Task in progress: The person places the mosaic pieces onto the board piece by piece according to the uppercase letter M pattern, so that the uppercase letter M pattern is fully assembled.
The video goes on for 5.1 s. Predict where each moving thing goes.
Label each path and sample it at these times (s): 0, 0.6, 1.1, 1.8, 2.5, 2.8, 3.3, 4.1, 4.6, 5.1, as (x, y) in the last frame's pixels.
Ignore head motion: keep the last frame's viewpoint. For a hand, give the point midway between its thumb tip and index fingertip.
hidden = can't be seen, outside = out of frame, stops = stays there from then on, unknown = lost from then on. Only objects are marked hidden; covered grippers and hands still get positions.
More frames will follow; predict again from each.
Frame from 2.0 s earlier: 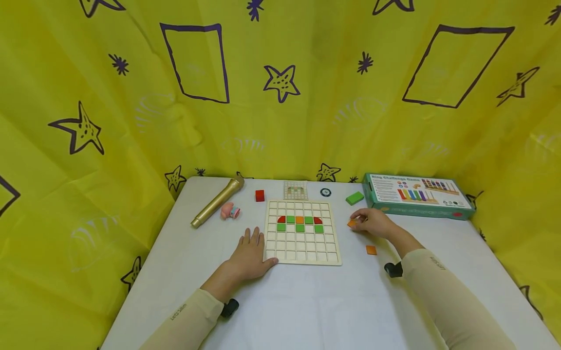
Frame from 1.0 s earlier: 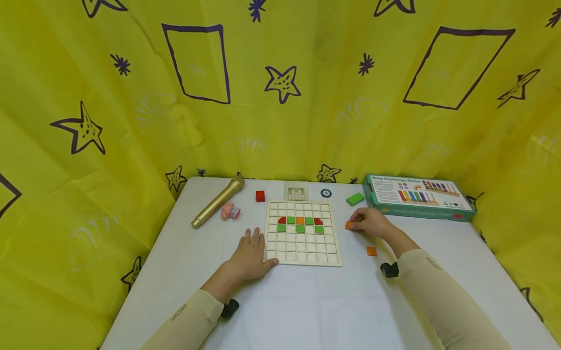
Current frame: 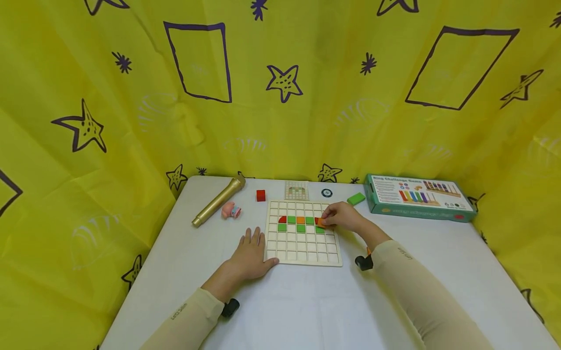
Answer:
orange square mosaic tile: (320, 223) (312, 225) (304, 226) (291, 231) (283, 235) stops
right hand: (327, 222) (317, 223) (309, 225) (295, 229) (288, 233) (287, 234) (287, 236) (293, 231) (310, 230) (324, 230)

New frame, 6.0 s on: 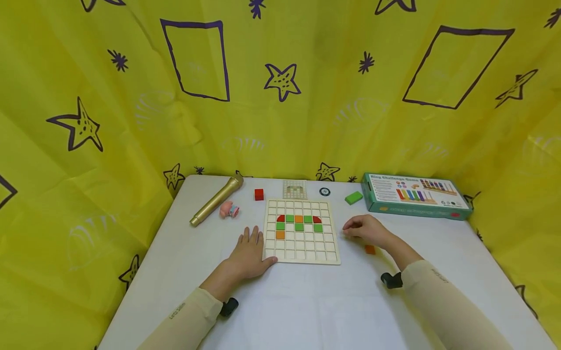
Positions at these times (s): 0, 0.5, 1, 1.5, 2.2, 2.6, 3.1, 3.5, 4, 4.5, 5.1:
orange square mosaic tile: (370, 249) (370, 249) (370, 249) (369, 249) (368, 248) (366, 247) (355, 239) (343, 235) (333, 233) (325, 232) hidden
right hand: (348, 233) (359, 238) (366, 244) (371, 249) (370, 250) (369, 248) (359, 238) (345, 232) (336, 230) (328, 230) unknown

